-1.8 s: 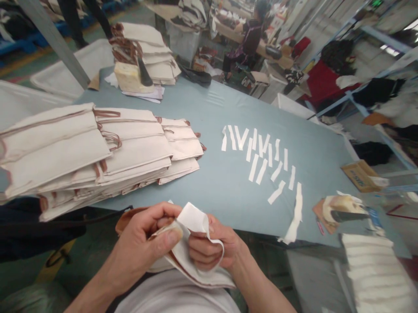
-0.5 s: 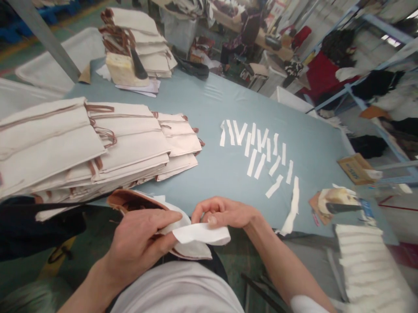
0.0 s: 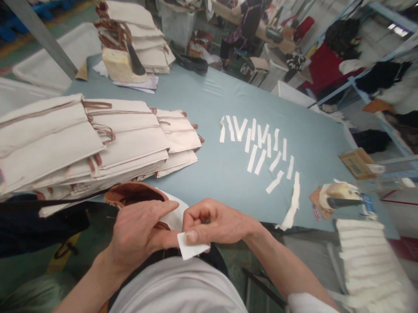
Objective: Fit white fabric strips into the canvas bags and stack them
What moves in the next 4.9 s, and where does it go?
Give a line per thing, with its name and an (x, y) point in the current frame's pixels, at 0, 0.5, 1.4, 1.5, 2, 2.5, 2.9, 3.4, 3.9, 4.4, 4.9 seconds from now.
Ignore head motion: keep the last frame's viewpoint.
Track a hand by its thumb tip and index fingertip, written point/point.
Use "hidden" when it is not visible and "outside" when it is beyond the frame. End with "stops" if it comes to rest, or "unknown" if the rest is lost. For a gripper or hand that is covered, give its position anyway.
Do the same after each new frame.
cream canvas bag with brown trim: (153, 202) (156, 222) (168, 220) (168, 222) (153, 236) (148, 241) (158, 253) (158, 247) (156, 256) stops
white fabric strip: (191, 246) (183, 239) (187, 229) (191, 227) (159, 221) (153, 212) (166, 213) (164, 213) stops
left hand: (187, 238)/(182, 210) (155, 190)/(162, 200) (155, 211)/(161, 215) (156, 213)/(165, 217) (154, 213)/(162, 212) (146, 208)/(160, 208) (156, 208)/(167, 209) (161, 214)/(173, 203) (165, 223)/(173, 211) (162, 224)/(169, 218) (162, 232)/(167, 215)
right hand: (179, 251)/(189, 243) (185, 227)/(194, 235) (179, 230)/(182, 236) (181, 228)/(184, 236) (168, 212)/(175, 230) (160, 202)/(166, 218) (172, 206)/(177, 224) (170, 202)/(175, 216) (167, 202)/(174, 216) (165, 205)/(172, 216) (161, 209)/(169, 218)

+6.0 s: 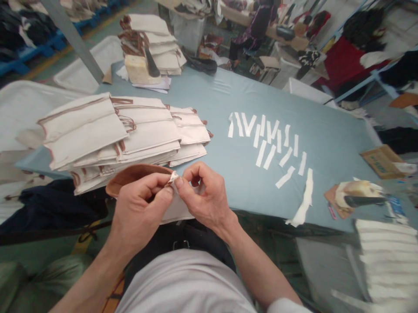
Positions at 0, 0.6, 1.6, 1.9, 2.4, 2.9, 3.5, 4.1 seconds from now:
cream canvas bag with brown trim: (174, 209) (182, 218) (185, 215) (180, 216) (178, 209) (173, 205) (182, 212) (173, 225)
white fabric strip: (174, 178) (193, 203) (196, 209) (188, 205) (180, 213) (185, 222) (191, 222) (191, 222)
left hand: (176, 188)/(180, 189) (172, 192)/(177, 200) (178, 185)/(186, 192) (170, 179)/(176, 183) (163, 193)/(178, 201) (165, 190)/(164, 213) (183, 198)/(170, 215) (172, 202)/(165, 221)
right hand: (177, 178)/(184, 187) (164, 175)/(190, 186) (187, 189)/(203, 185) (179, 184)/(196, 186) (164, 185)/(189, 194) (186, 199)/(184, 208) (193, 200)/(193, 205) (185, 202)/(183, 206)

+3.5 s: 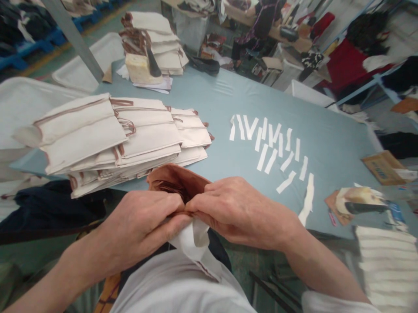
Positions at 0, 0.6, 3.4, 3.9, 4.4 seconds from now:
cream canvas bag with brown trim: (183, 228) (174, 245) outside hidden hidden
cream canvas bag with brown trim: (81, 131) (81, 131) (81, 131) (73, 134) (26, 102)
left hand: (184, 212)/(170, 230) (173, 221)/(165, 237) outside (48, 148)/(48, 150) (87, 141)/(88, 134)
right hand: (194, 215)/(194, 219) (187, 220)/(185, 222) unknown

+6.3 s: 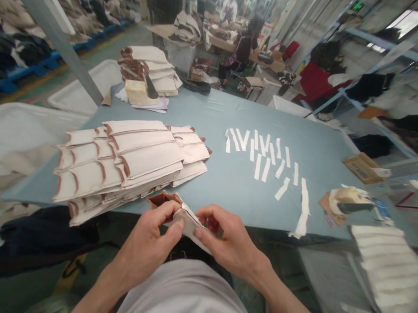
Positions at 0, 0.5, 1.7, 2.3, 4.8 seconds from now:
cream canvas bag with brown trim: (186, 222) (185, 239) (178, 226) (174, 226) hidden
left hand: (182, 218)/(184, 231) (174, 216)/(173, 237) (175, 215)/(180, 227) (174, 222)/(182, 231) unknown
right hand: (194, 227)/(194, 223) (170, 235)/(187, 225) (184, 216)/(185, 221) (180, 220)/(186, 224) (277, 197)/(279, 195)

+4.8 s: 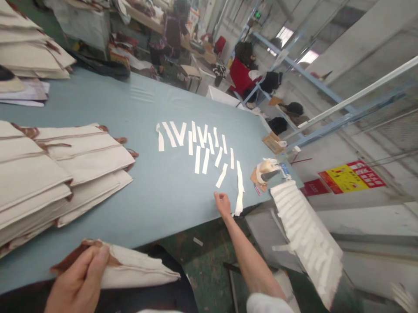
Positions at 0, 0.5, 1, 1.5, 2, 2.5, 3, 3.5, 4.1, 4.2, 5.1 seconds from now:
cream canvas bag with brown trim: hidden hidden (127, 249) (106, 285) outside outside outside outside outside outside hidden
white fabric strip: (222, 176) (215, 179) (207, 183) (119, 240) (74, 280) (61, 276) outside outside (90, 297) (87, 295) outside

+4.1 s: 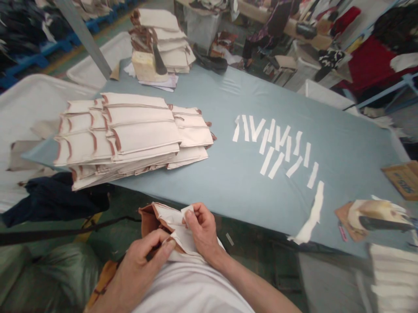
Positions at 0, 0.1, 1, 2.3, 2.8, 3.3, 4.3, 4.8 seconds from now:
cream canvas bag with brown trim: (175, 230) (174, 228) (144, 231) (146, 219) (145, 205) (143, 208) (132, 216) (132, 245)
white fabric strip: (187, 214) (188, 211) (163, 219) (157, 206) (157, 202) (167, 235) (151, 252) (151, 272)
left hand: (174, 239)/(173, 255) (174, 237)/(173, 252) (150, 204)/(147, 233) (147, 198)/(149, 216) (147, 198)/(154, 210) (146, 206)/(147, 223) (141, 214)/(142, 233) (131, 229)/(135, 235)
right hand: (185, 210)/(185, 218) (186, 206)/(187, 214) (158, 209)/(170, 219) (155, 201)/(164, 208) (151, 199)/(163, 204) (136, 213)/(165, 215) (124, 226)/(132, 184) (140, 228)/(166, 227)

